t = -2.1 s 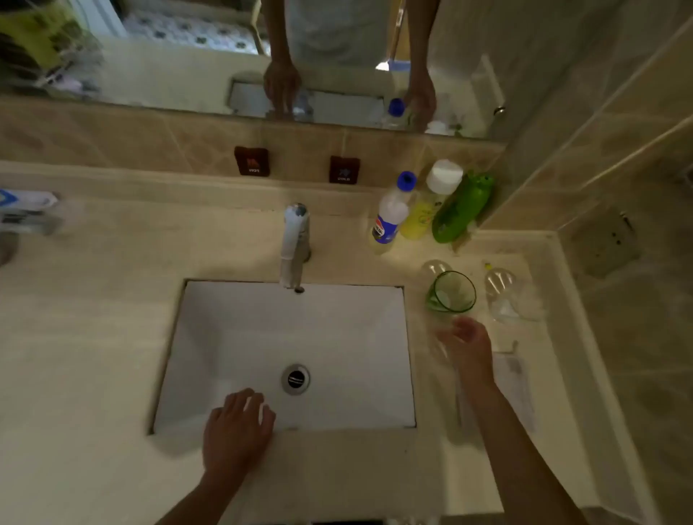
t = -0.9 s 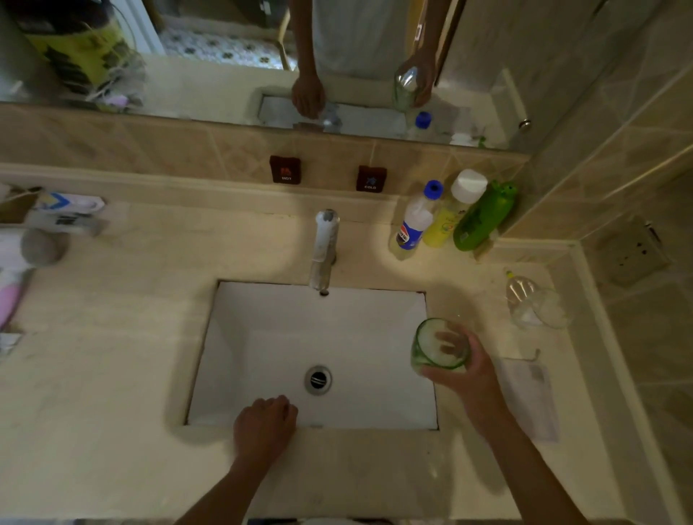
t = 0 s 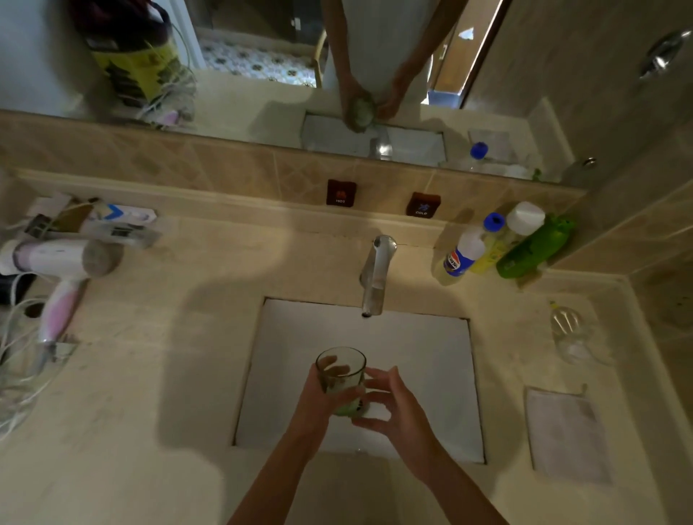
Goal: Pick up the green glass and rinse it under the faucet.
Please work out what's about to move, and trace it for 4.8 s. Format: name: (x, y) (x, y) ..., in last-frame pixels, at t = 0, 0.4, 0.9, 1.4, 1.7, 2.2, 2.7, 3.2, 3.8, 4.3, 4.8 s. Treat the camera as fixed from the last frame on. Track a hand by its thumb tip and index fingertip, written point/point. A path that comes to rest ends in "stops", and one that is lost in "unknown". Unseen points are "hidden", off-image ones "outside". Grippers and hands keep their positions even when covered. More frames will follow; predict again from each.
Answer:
green glass: (342, 379) (349, 362) (365, 345) (370, 332) (373, 331) (371, 332) (366, 339) (364, 337) (368, 341) (359, 350) (352, 351)
left hand: (368, 394)/(341, 360) (368, 385)/(345, 348) (381, 370)/(359, 335) (385, 357)/(364, 321) (388, 356)/(367, 319) (386, 356)/(363, 318) (382, 365)/(359, 326) (379, 364)/(357, 321) (374, 361)/(366, 326) (348, 369)/(355, 334) (342, 369)/(351, 338)
right hand: (388, 373)/(362, 377) (388, 290)/(392, 253) (357, 272)/(373, 266) (367, 264)/(373, 267) (378, 275)/(372, 265) (377, 264)/(369, 262) (379, 272)/(372, 263) (376, 275)/(366, 246) (359, 372)/(370, 330) (353, 370)/(361, 333) (346, 377)/(354, 337)

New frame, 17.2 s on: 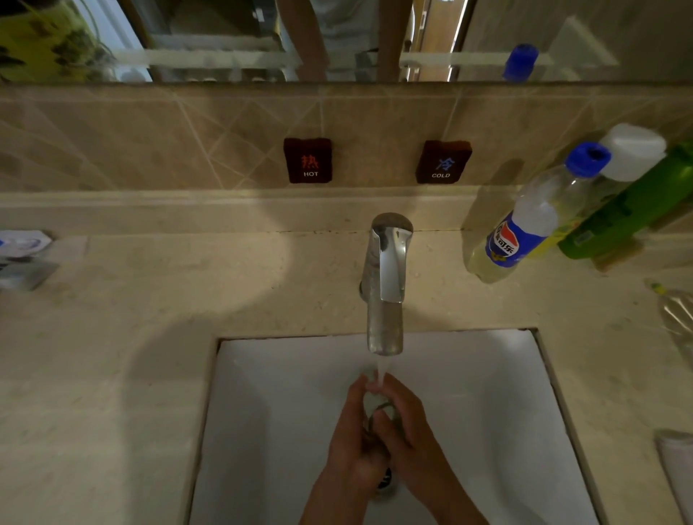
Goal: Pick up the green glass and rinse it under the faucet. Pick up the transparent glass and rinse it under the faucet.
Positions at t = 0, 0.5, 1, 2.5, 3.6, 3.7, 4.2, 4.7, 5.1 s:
green glass: hidden hidden (398, 414) (396, 483) (482, 508) (484, 500) (528, 477) (680, 359) (658, 325)

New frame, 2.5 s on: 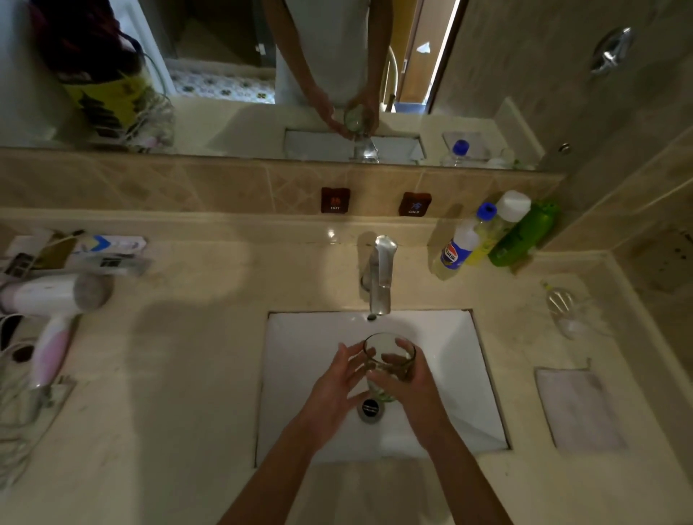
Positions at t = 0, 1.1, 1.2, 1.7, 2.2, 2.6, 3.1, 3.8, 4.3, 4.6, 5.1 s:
green glass: (388, 365) (431, 393) (432, 389) (456, 380) (535, 317) (533, 303) stops
transparent glass: (581, 324) (581, 324) (581, 324) (581, 324) (581, 324) (581, 324) (581, 324) (578, 317) (593, 352) (520, 401) (404, 399)
left hand: (344, 346)/(370, 347) (338, 445)/(323, 467) (338, 446)/(322, 465) (382, 432)/(364, 443) (386, 437)/(371, 445) (384, 435)/(371, 445) (385, 437)/(371, 445) (384, 435)/(373, 443) (384, 435)/(372, 445) (378, 428)/(377, 439) (396, 424)/(391, 387)
right hand: (368, 379)/(391, 343) (426, 417)/(426, 364) (427, 413)/(429, 361) (444, 408)/(460, 360) (520, 330)/(541, 310) (516, 314)/(545, 297) (519, 326)/(547, 302) (570, 322)/(606, 309) (589, 362)/(617, 340) (519, 416)/(535, 378) (406, 406)/(416, 381)

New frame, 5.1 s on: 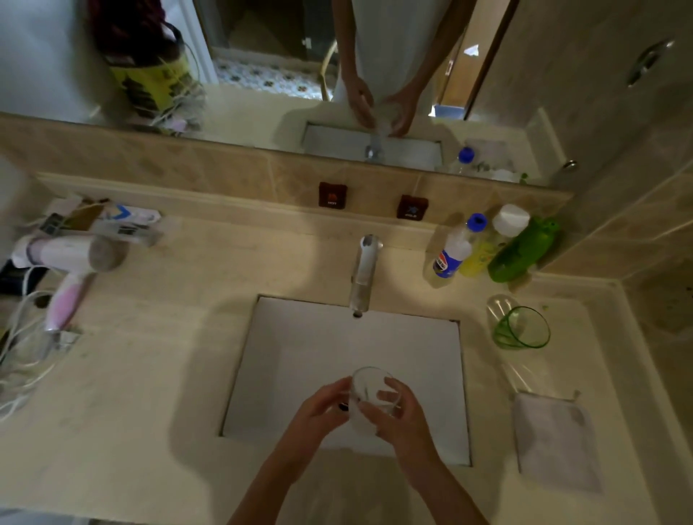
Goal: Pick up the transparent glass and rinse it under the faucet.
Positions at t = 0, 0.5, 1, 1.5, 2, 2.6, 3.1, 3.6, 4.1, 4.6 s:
transparent glass: (372, 398) (325, 383) (351, 346) (363, 345) (359, 353) (355, 359) (353, 365) (351, 374) (346, 371) (348, 368)
left hand: (349, 418)/(355, 384) (338, 388)/(325, 356) (364, 359)/(342, 319) (368, 358)/(354, 315) (369, 365)/(353, 324) (357, 352)/(348, 329) (333, 340)/(348, 342) (331, 351)/(346, 352) (330, 349)/(341, 348) (334, 347)/(344, 344)
right hand: (357, 402)/(379, 382) (372, 342)/(371, 327) (359, 259)/(361, 263) (363, 256)/(358, 256) (366, 262)/(353, 243) (343, 373)/(358, 339) (363, 343)/(350, 345) (363, 351)/(356, 342) (358, 349)/(348, 342) (358, 345)/(347, 344)

